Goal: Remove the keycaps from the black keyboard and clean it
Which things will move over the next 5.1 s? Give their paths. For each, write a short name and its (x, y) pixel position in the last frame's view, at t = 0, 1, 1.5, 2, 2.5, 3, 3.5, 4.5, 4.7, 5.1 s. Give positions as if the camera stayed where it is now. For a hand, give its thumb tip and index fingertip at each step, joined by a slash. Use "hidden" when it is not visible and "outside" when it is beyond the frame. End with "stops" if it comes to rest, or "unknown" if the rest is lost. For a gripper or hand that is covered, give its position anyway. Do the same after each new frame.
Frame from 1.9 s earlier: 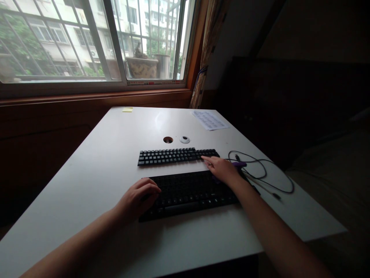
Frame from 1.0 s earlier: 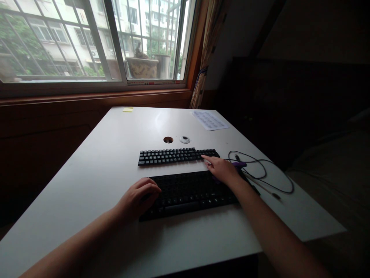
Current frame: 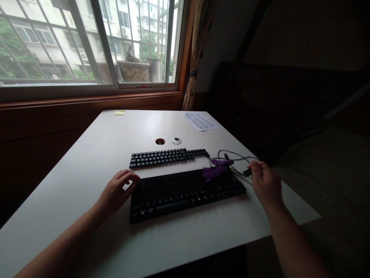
wire keycap puller: (248, 172) hidden hidden (244, 175) (226, 170) (165, 177) (160, 181) (176, 174) (178, 175) (180, 173)
left hand: (136, 182)/(139, 182) (136, 182)/(138, 182) (136, 182)/(138, 183) (136, 182)/(138, 183) (138, 183)/(140, 183) (145, 191)/(146, 184) (146, 189)/(145, 185) (154, 195)/(162, 191) (156, 194)/(162, 192) (156, 179)/(158, 180)

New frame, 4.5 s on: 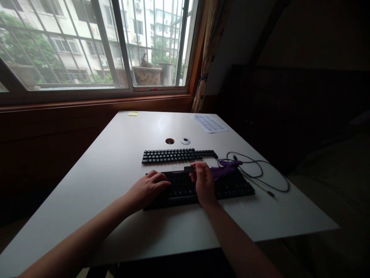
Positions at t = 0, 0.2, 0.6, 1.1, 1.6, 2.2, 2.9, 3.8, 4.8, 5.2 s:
left hand: (165, 188)/(172, 185) (167, 187)/(172, 186) (167, 173)/(169, 175) (170, 177)/(170, 182) (171, 181)/(172, 183) (170, 178)/(172, 183) (170, 179)/(170, 186) (170, 181)/(170, 184) stops
right hand: (199, 164)/(193, 167) (197, 168)/(192, 170) (195, 171)/(191, 171) (173, 184)/(170, 176) (173, 185)/(169, 179) (175, 183)/(172, 176) (176, 185)/(172, 177) stops

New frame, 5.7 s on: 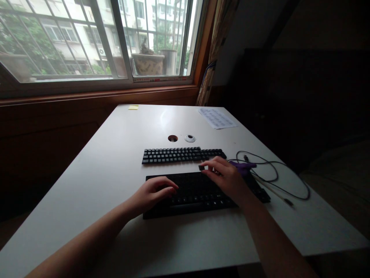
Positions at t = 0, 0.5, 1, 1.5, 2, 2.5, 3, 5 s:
black keycap: (201, 168) (213, 163) (214, 164) (215, 164) (214, 164) (214, 164) (214, 163) (211, 159)
right hand: (205, 170)/(201, 166) (216, 164)/(213, 164) (217, 165)/(213, 160) (221, 164)/(213, 162) (216, 166)/(217, 166) (217, 165)/(214, 163) (218, 163)/(214, 161) (215, 163)/(212, 157)

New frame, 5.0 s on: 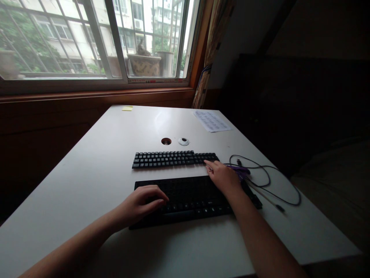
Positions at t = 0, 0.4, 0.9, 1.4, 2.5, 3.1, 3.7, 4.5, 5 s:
right hand: (208, 168)/(205, 161) (208, 168)/(205, 161) (207, 168)/(202, 160) (206, 169)/(201, 161) (207, 167)/(205, 160) (207, 168)/(204, 161) (206, 167)/(202, 159) (195, 171)/(188, 162) (195, 171)/(188, 162)

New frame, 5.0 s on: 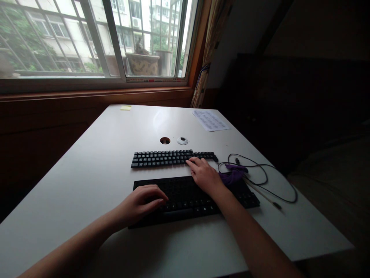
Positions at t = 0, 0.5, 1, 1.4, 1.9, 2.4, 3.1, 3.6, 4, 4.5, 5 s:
right hand: (193, 170)/(186, 162) (194, 169)/(188, 160) (208, 165)/(204, 159) (204, 168)/(198, 161) (199, 170)/(193, 164) (201, 168)/(195, 163) (206, 167)/(201, 159) (206, 168)/(200, 161) (207, 166)/(203, 158) (207, 167)/(203, 160) (210, 162)/(207, 157)

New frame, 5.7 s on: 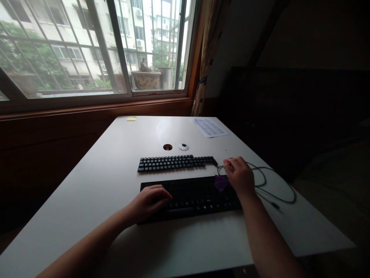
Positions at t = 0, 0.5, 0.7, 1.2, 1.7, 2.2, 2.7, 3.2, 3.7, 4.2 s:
wire keycap puller: hidden hidden hidden hidden hidden hidden (222, 192) (163, 196) (155, 191) (143, 194)
purple cloth: (221, 182) (220, 183) (224, 182) (254, 183) (256, 189) (258, 193) (252, 196) (242, 201) stops
left hand: (168, 200)/(172, 200) (143, 186)/(147, 184) (137, 187)/(143, 185) (140, 186)/(144, 185) stops
right hand: (226, 163)/(225, 163) (222, 182)/(222, 178) (231, 185)/(228, 183) (266, 179)/(267, 174) (275, 181)/(267, 175) (286, 186)/(275, 187) (236, 182)/(229, 187) (150, 194)/(156, 203) (143, 190)/(150, 200) (134, 195)/(144, 205)

